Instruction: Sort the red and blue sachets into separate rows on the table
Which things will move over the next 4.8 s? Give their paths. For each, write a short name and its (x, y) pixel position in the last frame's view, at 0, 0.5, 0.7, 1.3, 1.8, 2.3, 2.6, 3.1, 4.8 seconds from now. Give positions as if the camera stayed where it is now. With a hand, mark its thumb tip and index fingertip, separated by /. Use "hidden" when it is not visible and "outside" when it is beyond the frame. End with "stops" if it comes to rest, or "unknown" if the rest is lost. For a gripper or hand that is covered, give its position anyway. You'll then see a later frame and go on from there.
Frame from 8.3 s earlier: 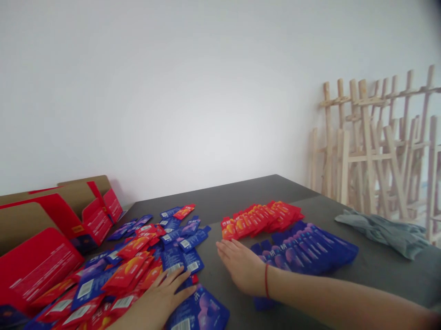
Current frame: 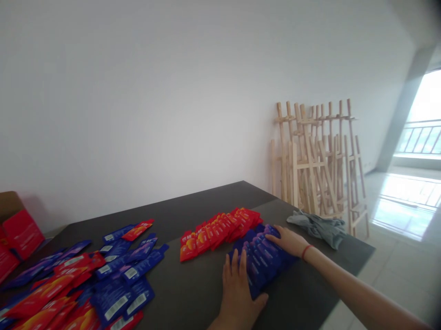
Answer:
left hand: (261, 302)/(242, 254) (260, 295)/(246, 254) (260, 298)/(248, 257) (262, 299)/(245, 255) (174, 285)/(186, 273) (157, 306)/(168, 294) (162, 311)/(170, 316) outside outside/(204, 310)
right hand: (266, 235)/(273, 226) (265, 239)/(273, 230) (264, 238)/(270, 226) (262, 238)/(269, 225) outside unknown

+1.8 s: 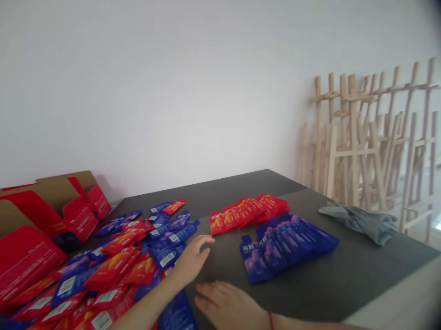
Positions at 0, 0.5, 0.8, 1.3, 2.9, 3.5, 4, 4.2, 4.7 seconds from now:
blue sachet: (177, 313) (202, 300) (215, 292) (211, 302) (229, 288) (258, 270) (260, 269) (257, 270) (259, 265)
left hand: (208, 251)/(217, 243) (196, 263)/(203, 257) (200, 268)/(205, 273) (201, 290)/(203, 288) (205, 298)/(233, 274) (242, 275)/(267, 254) (243, 290)/(255, 242) (244, 284)/(251, 241) (177, 259)/(172, 241)

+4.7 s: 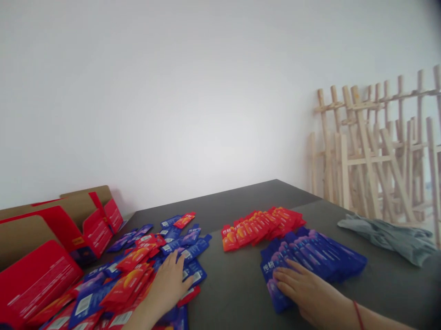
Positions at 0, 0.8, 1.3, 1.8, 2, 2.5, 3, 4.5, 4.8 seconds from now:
blue sachet: (278, 286) (267, 285) (267, 285) (267, 285) (267, 285) (267, 285) (267, 285) hidden hidden
blue sachet: (172, 271) (204, 302) (208, 297) (226, 307) (229, 318) (225, 323) (228, 315) (266, 285) (266, 285)
blue sachet: (195, 274) (195, 274) (195, 274) (195, 274) (195, 274) (195, 274) (195, 274) (200, 276) (210, 296)
left hand: (190, 277)/(184, 256) (212, 313)/(205, 281) outside/(210, 292) (214, 295)/(214, 298) (217, 305)/(216, 306) (214, 312)/(224, 297) outside/(228, 299) (207, 289)/(210, 269) (213, 321)/(219, 287)
right hand: (294, 304)/(273, 287) outside/(220, 299) outside/(203, 308) (248, 324)/(224, 285) outside/(228, 303) unknown

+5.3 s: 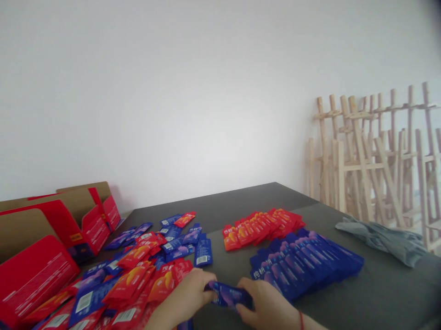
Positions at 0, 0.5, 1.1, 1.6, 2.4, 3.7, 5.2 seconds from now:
blue sachet: (229, 295) (229, 312) (228, 308) (248, 293) (266, 278) (254, 283) hidden
blue sachet: (203, 252) (203, 252) (203, 252) (203, 252) (207, 246) (224, 297) (261, 282)
left hand: (213, 298)/(215, 301) (210, 304)/(216, 296) (209, 301)/(217, 292) (232, 279)/(235, 278) (213, 257)/(205, 245) (214, 282)/(215, 258) (243, 274)/(250, 256)
right hand: (242, 308)/(236, 299) (248, 316)/(231, 303) outside/(225, 318) (250, 326)/(241, 316) (255, 308)/(252, 287) (230, 308)/(222, 296) (247, 308)/(248, 302)

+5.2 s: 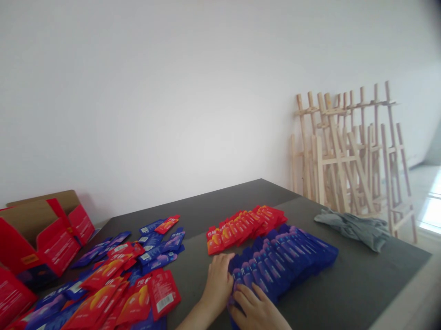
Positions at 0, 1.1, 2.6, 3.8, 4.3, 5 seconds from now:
blue sachet: (158, 262) (173, 251) (200, 305) (204, 317) (206, 311) (235, 290)
left hand: (226, 278)/(235, 257) (182, 244)/(186, 244) (195, 296)/(194, 293) (191, 309)/(198, 297) (194, 299)/(199, 292) (199, 293)/(204, 292)
right hand: (231, 313)/(231, 307) (234, 304)/(233, 299) (204, 312)/(198, 295) outside/(201, 318) (214, 320)/(206, 300) (239, 298)/(228, 276)

